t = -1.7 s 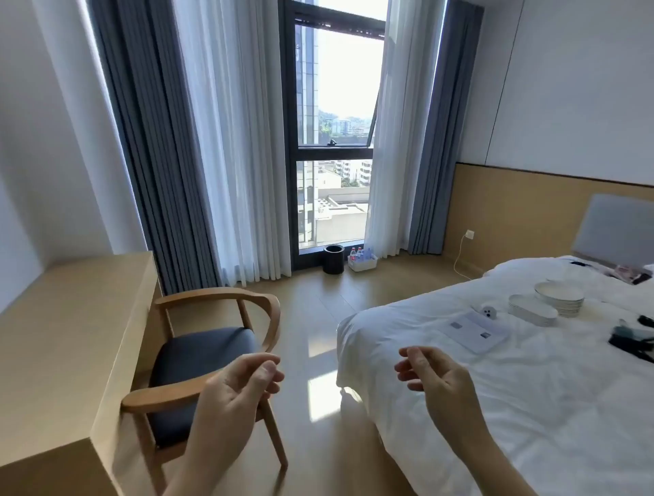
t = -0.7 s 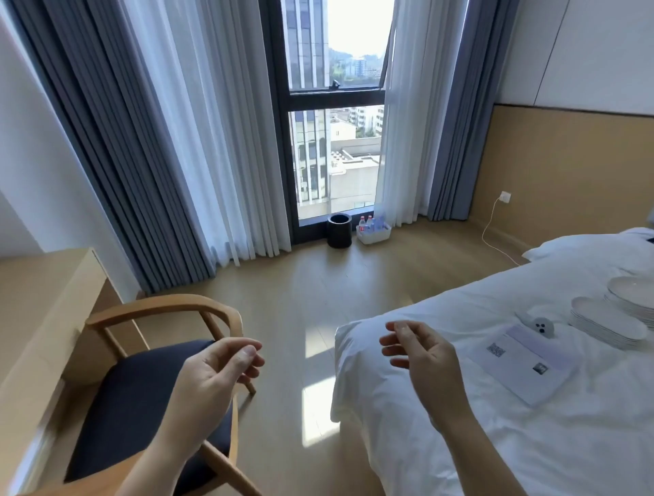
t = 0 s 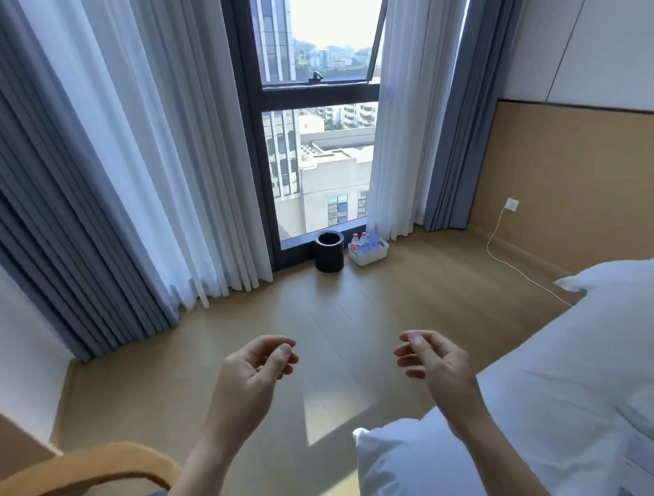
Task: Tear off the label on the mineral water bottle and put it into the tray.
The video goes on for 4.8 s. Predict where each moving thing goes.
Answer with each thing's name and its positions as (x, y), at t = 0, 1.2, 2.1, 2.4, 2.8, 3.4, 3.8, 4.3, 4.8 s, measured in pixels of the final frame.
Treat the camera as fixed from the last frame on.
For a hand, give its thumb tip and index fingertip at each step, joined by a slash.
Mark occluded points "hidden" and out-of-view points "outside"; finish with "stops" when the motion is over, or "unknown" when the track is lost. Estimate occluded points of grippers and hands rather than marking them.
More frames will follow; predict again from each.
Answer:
clear bottle with blue cap: hidden hidden (368, 245) (368, 245) (368, 245) (368, 245) (370, 243) (371, 224) (372, 225)
left hand: (286, 347)/(296, 347) (380, 169)/(384, 168) (395, 152)/(398, 151) (379, 163)/(382, 161) (369, 185)/(371, 183) (367, 232)/(368, 233) (369, 241)/(366, 242) (366, 217)/(361, 217) (372, 224)/(372, 224)
right hand: (411, 334)/(398, 340) (429, 172)/(424, 172) (423, 153)/(421, 154) (402, 159)/(401, 161) (385, 182)/(384, 183) (375, 225)/(374, 226) stops

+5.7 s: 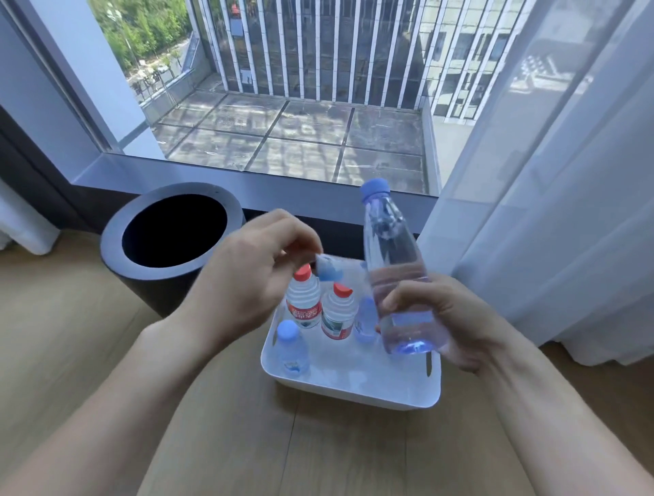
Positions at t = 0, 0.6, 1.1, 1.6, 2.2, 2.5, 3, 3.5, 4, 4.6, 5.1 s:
clear bottle with blue cap: (395, 271) (427, 274) (469, 274) (483, 289) (381, 311) (358, 340) (345, 357) stops
clear bottle with blue cap: (292, 349) (292, 349) (292, 349) (292, 349) (292, 349) (292, 349) (294, 350) (282, 298) (334, 279) (351, 293) (356, 294)
clear label with blue print: (328, 268) (309, 232) (381, 361) (413, 369) (392, 381) stops
clear label with blue print: (293, 364) (293, 364) (293, 364) (293, 364) (293, 364) (293, 364) (294, 363) (283, 319) (345, 293) (347, 295) (348, 299)
left hand: (313, 246)/(320, 251) (284, 218)/(292, 221) (366, 352)/(365, 359) (395, 367)/(397, 369) (317, 297)/(320, 293) (296, 334)/(306, 309) (289, 337)/(293, 320) (296, 263)/(296, 251) (327, 245)/(330, 224) (333, 270)/(336, 272) (331, 266)/(337, 273)
right hand: (379, 315)/(369, 291) (391, 253)/(395, 254) (433, 256)/(445, 246) (446, 282)/(458, 269) (359, 317)/(375, 302) (339, 345)/(358, 329) (334, 363)/(340, 337) (318, 347)/(318, 283) (331, 333)/(334, 287) (349, 339)/(346, 296) (361, 337)/(350, 293)

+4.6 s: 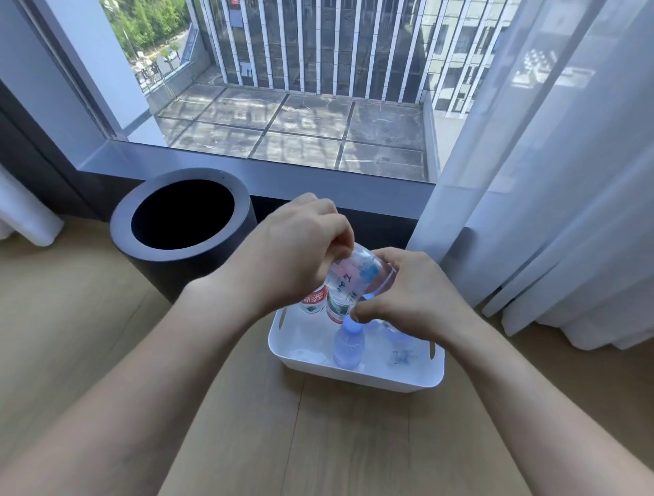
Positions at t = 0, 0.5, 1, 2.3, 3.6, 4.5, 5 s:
clear bottle with blue cap: (358, 272) (362, 273) (364, 225) (492, 213) (343, 261) (311, 337) (313, 334)
clear label with blue print: (355, 272) (356, 275) (345, 223) (407, 349) (400, 359) stops
left hand: (342, 245)/(345, 248) (340, 242)/(346, 249) (321, 188)/(324, 197) (400, 331)/(401, 339) (357, 250)/(354, 209) (306, 327)/(309, 310) (320, 313)/(320, 287)
right hand: (356, 313)/(353, 273) (369, 310)/(357, 270) (381, 264)/(362, 233) (439, 244)/(478, 206) (325, 296)/(345, 255) (410, 286)/(427, 263) (416, 289)/(420, 274)

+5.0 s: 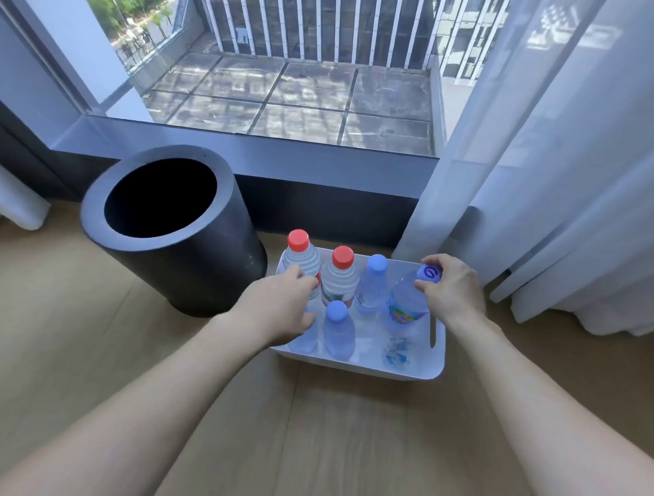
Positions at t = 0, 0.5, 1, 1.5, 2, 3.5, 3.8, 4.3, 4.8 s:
ribbed bottle with purple cap: (413, 295) (465, 231) (374, 248) (388, 254) (407, 247) (481, 226) (519, 232) (468, 259) (419, 280)
colorful blue label: (405, 311) (431, 247) (373, 242) (384, 256) (391, 250) (388, 332) (404, 339) (397, 347) (397, 347)
left hand: (312, 306)/(312, 277) (406, 305)/(388, 219) (393, 319)/(377, 247) (367, 247)/(370, 191) (399, 278)/(370, 214) (394, 357)/(399, 365) (401, 329)/(409, 332) (387, 336)/(394, 326) (350, 256)/(357, 258)
right hand: (417, 277)/(422, 260) (494, 154)/(554, 108) (405, 154)/(367, 170) (390, 157)/(384, 172) (402, 148)/(413, 174) (468, 166)/(482, 173) (501, 176)/(513, 185) (447, 224)/(464, 220) (406, 268)/(418, 259)

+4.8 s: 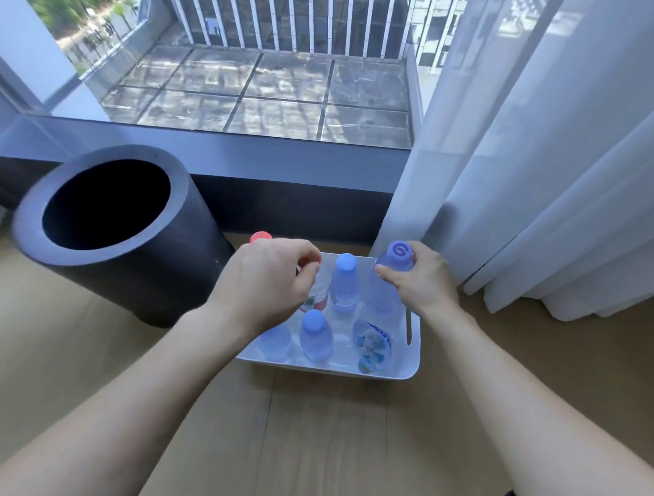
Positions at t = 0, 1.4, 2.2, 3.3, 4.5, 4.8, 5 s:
ribbed bottle with purple cap: (388, 278) (377, 296) stops
clear bottle with blue cap: (344, 283) (353, 207) (326, 244) (433, 191) (357, 240) (346, 272) (344, 286)
clear label with dark lettering: hidden (324, 232) (318, 273) (360, 339) (338, 332) stops
left hand: (311, 259)/(320, 260) (337, 281)/(314, 207) (284, 239)/(291, 239) (349, 313)/(354, 294) (283, 237)/(293, 241) (257, 235)/(263, 237) (238, 237)/(248, 240)
right hand: (376, 266)/(388, 256) (407, 139)/(415, 101) (337, 180)/(322, 155) (425, 140)/(461, 130) (337, 228)/(351, 201) (349, 260)/(343, 240) (356, 277)/(341, 265)

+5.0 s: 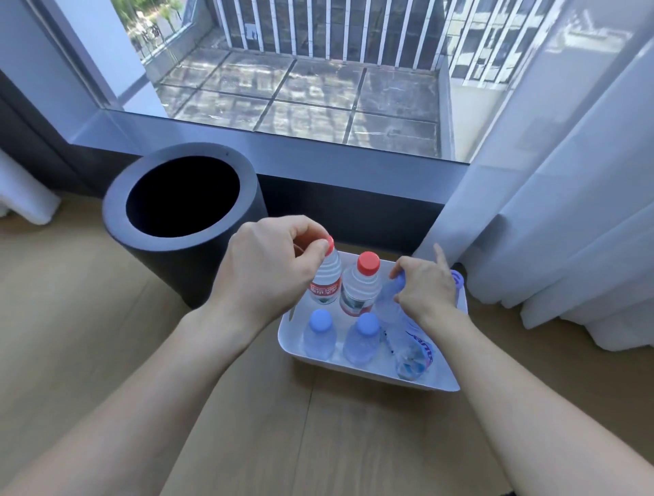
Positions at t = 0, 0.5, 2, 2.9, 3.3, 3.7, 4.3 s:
clear bottle with blue cap: (391, 294) hidden hidden hidden hidden (418, 315) (418, 315)
water bottle with red cap: (360, 284) (357, 283) (487, 261) (514, 287) (480, 250) (503, 239) (493, 227)
red and white label with green picture: (355, 303) (355, 299) (429, 263) (414, 280) (427, 259) (442, 256) (424, 298)
left hand: (323, 238)/(331, 241) (325, 240)/(331, 242) (402, 243)/(398, 226) (345, 210)/(350, 202) (419, 250)/(413, 216) (395, 238)/(391, 203) (419, 322)/(422, 326)
right hand: (410, 285)/(395, 272) (355, 272)/(365, 253) (554, 165)/(515, 113) (533, 174)/(509, 105) (496, 157)/(523, 102) (485, 166)/(530, 103) (484, 152)/(532, 111)

